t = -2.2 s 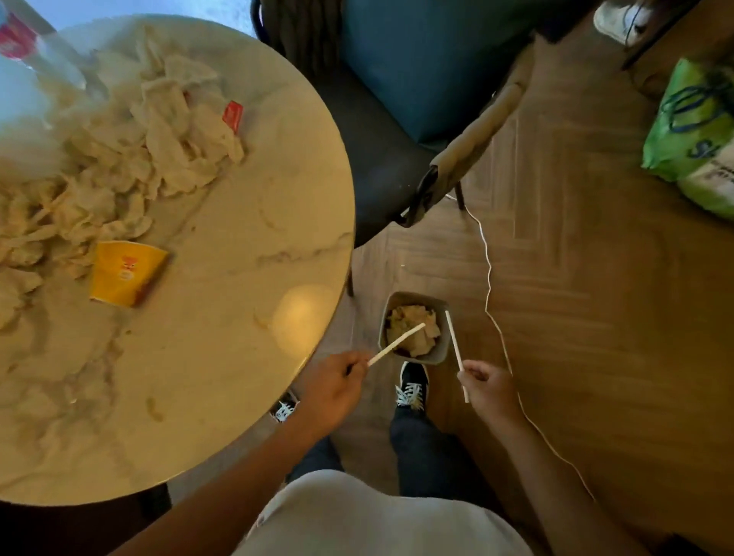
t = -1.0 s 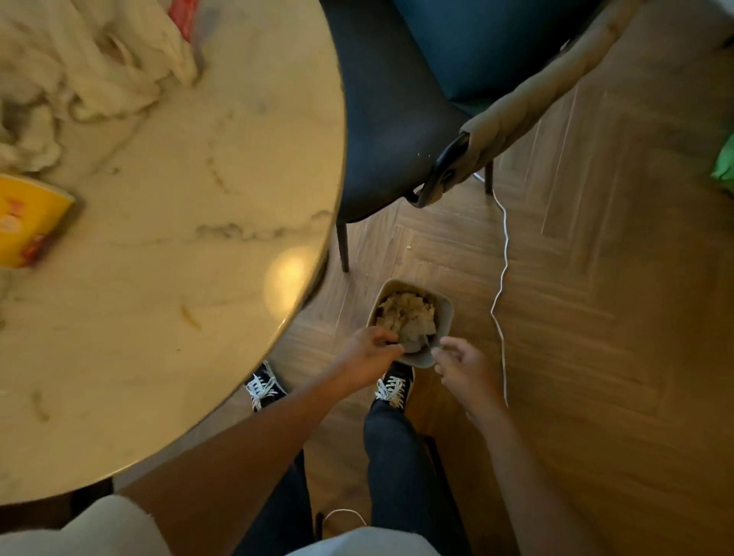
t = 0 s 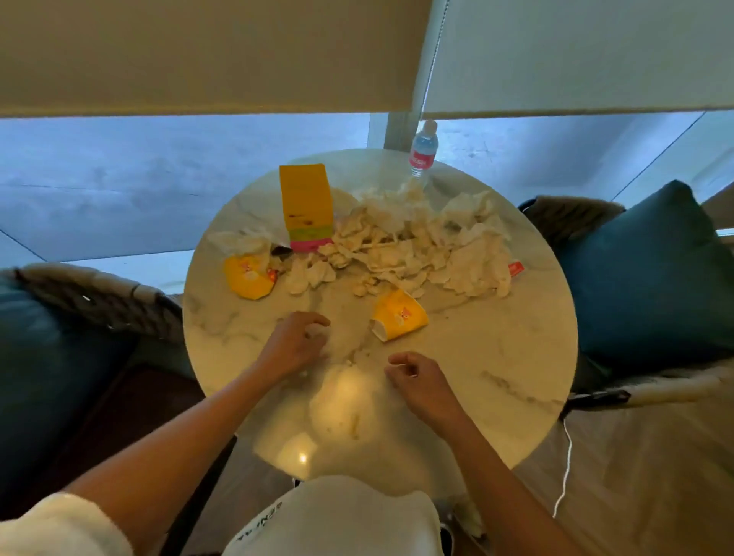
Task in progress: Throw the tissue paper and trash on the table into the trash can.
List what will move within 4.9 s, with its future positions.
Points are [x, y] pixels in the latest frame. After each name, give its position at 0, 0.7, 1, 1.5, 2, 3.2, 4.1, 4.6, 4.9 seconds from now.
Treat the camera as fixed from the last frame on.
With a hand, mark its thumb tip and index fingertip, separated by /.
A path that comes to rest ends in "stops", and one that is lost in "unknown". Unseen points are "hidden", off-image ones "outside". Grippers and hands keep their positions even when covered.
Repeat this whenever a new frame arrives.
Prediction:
small white tissue piece: hidden [328, 310] [325, 320] [382, 362] [505, 436] hidden hidden hidden hidden
crumpled white tissue: [303, 275] [303, 275] [303, 275] [297, 269] [449, 396] [512, 491] hidden hidden hidden
left hand: [323, 337]/[328, 325] [326, 312]/[332, 305] [308, 310]/[313, 294] [296, 293]/[307, 283] [448, 406]/[444, 398] [517, 523]/[519, 518] [529, 511]/[537, 497] [336, 364]/[341, 353] [262, 305]/[258, 289]
right hand: [389, 367]/[386, 359] [328, 304]/[325, 305] [331, 320]/[324, 317] [385, 365]/[386, 357] [502, 457]/[509, 450] [536, 551]/[529, 537] [586, 484]/[574, 468] [429, 358]/[438, 341] [400, 313]/[428, 307]

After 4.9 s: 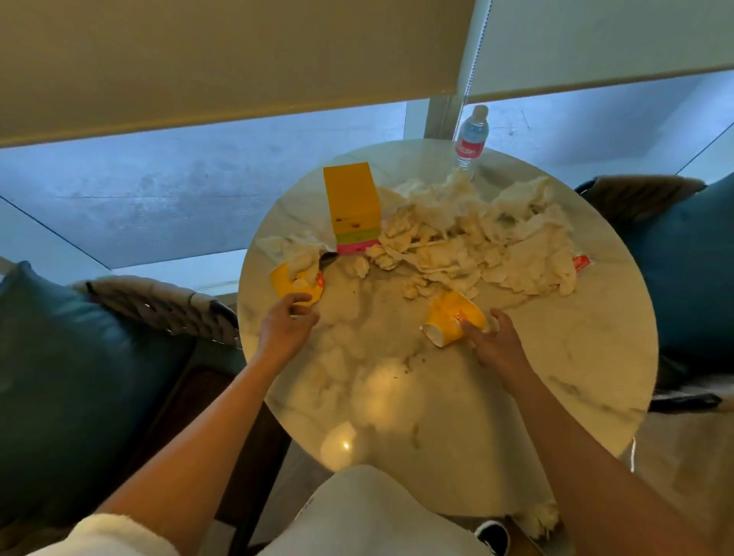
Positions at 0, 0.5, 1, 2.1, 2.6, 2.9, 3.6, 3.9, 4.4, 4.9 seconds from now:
crushed yellow paper cup: [453, 318] [400, 326] [406, 338] outside [605, 545] [583, 539] [542, 525] stops
crumpled white tissue: [302, 254] [305, 250] [319, 268] [633, 527] [594, 516] hidden hidden hidden hidden hidden
left hand: [318, 314]/[313, 298] [307, 261]/[290, 238] [308, 260]/[309, 258] [633, 520]/[661, 520] [602, 529]/[599, 514] [618, 534]/[625, 537] [526, 465]/[537, 457] [367, 329]/[356, 327] [349, 282]/[320, 281] [345, 310]/[335, 295]
right hand: [459, 318]/[486, 310] [405, 326]/[413, 334] [420, 344]/[421, 347] outside outside/[603, 555] outside [575, 429]/[571, 419] [452, 371]/[448, 365] [366, 333]/[367, 326] [353, 296]/[370, 302]

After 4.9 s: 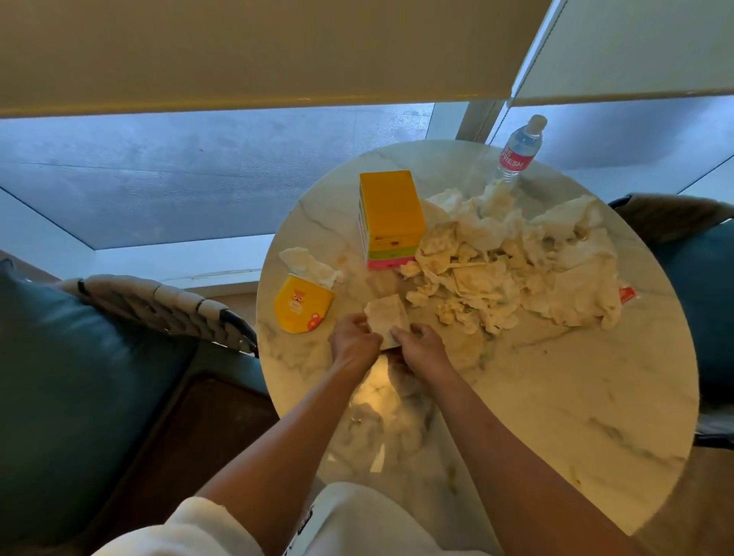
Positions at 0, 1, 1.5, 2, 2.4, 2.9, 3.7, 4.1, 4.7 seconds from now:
flattened yellow paper cup: [303, 304] [337, 316] [479, 415] [582, 539] [524, 513] [507, 502] [510, 490] stops
torn paper wrapper: [387, 319] [447, 359] [603, 471] outside outside hidden hidden hidden hidden
left hand: [379, 337]/[367, 318] [347, 311]/[340, 303] [548, 437]/[547, 440] outside outside/[621, 552] [608, 549]/[585, 538] outside [432, 428]/[433, 420] [311, 282]/[313, 266]
right hand: [391, 323]/[404, 327] [462, 366]/[459, 373] [643, 489]/[639, 488] outside outside outside outside/[681, 546] [543, 433]/[536, 420] [403, 329]/[407, 301]

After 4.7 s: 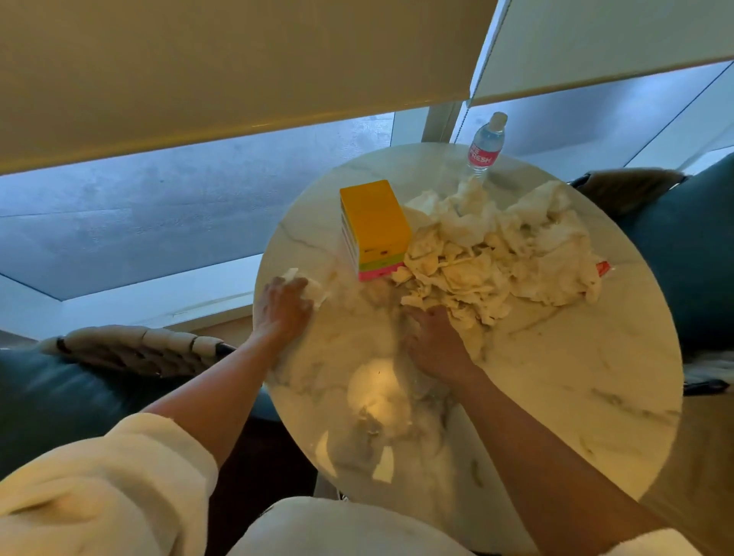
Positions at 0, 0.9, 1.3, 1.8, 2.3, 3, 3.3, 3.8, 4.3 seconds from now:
long white tissue piece: [300, 285] [335, 351] [402, 407] [614, 517] [665, 547] [622, 506] hidden hidden hidden
tiny tissue scrap: [412, 302] [406, 316] [469, 385] [692, 528] outside hidden hidden hidden hidden
left hand: [307, 301]/[306, 285] [336, 353]/[339, 342] [400, 407]/[414, 399] [611, 529]/[637, 521] outside/[674, 544] [635, 528]/[630, 519] [677, 550]/[671, 534] [695, 498]/[703, 483] [524, 389]/[526, 373]
right hand: [405, 334]/[405, 306] [408, 312]/[409, 318] [469, 393]/[468, 396] [688, 539]/[682, 527] outside/[669, 555] [647, 541]/[633, 527] [681, 548]/[664, 535] [729, 479]/[707, 460] [531, 361]/[513, 338]

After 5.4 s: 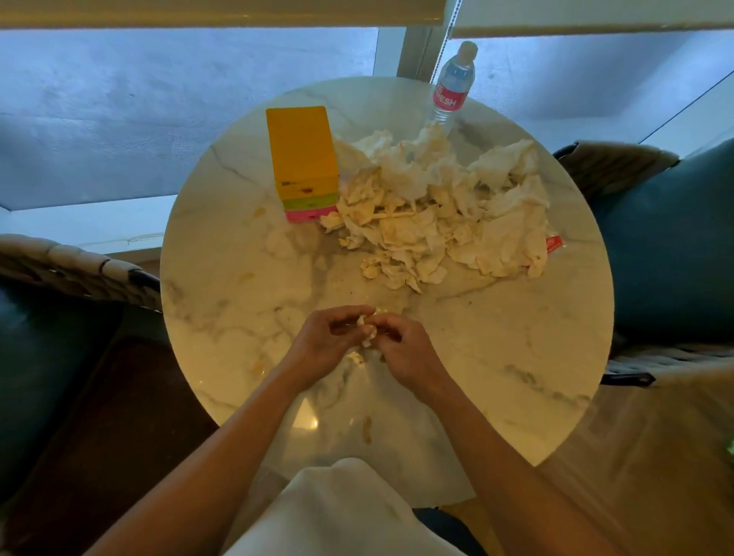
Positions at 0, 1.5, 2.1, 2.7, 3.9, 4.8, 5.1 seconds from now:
small tissue scrap: [365, 330] [578, 512] hidden hidden hidden hidden hidden
small tissue scrap: [378, 315] [587, 520] [540, 502] hidden hidden hidden hidden
white tissue piece: [431, 268] [431, 268] [431, 268] [431, 268] [433, 269] [536, 393] [607, 493]
left hand: [372, 328]/[374, 308] [561, 527]/[582, 505] [523, 489]/[522, 483] [553, 528]/[562, 519] [390, 306]/[387, 302] [491, 402]/[483, 402] [581, 502]/[596, 507]
right hand: [373, 334]/[359, 324] [592, 531]/[584, 520] [542, 511]/[535, 498] [559, 507]/[552, 492] [432, 305]/[431, 281] [543, 421]/[543, 421] [617, 516]/[613, 507]

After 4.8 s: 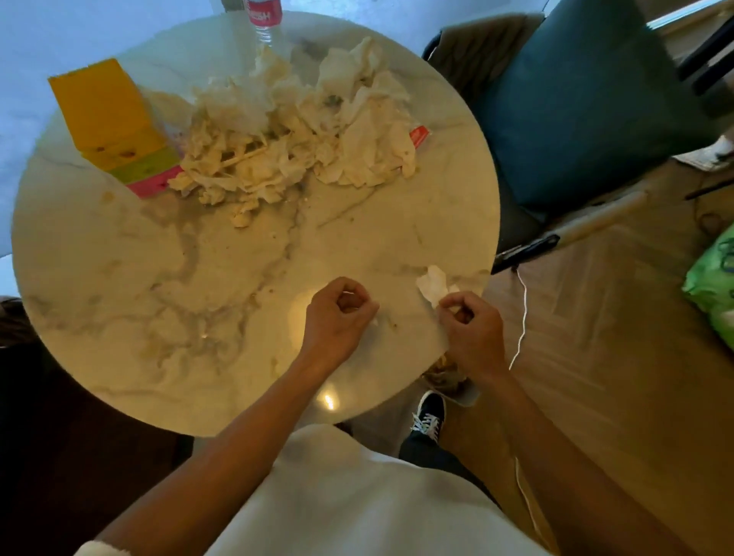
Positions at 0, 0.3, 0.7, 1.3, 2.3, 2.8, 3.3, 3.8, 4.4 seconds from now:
white tissue piece: [435, 285] [543, 357] [541, 390] [496, 372] hidden hidden hidden hidden hidden
small crumpled tissue wad: [243, 216] [243, 216] [243, 216] [243, 216] [243, 216] [251, 216] [277, 248] [312, 262] [438, 291]
white tissue piece: hidden hidden hidden hidden hidden hidden [258, 185] [267, 188] [329, 253]
left hand: [376, 303]/[367, 305] [490, 367]/[501, 366] [504, 388]/[498, 373] [466, 378]/[468, 373] [401, 333]/[412, 321] [250, 229]/[255, 219] [276, 267]/[260, 262] [269, 204]/[271, 189] [313, 249]/[319, 251]
right hand: [440, 307]/[439, 307] [537, 370]/[533, 365] [534, 404]/[527, 396] [489, 386]/[486, 377] [476, 334]/[464, 325] [334, 285]/[333, 280] [268, 243]/[275, 233] [317, 253]/[312, 248] [445, 293]/[440, 285]

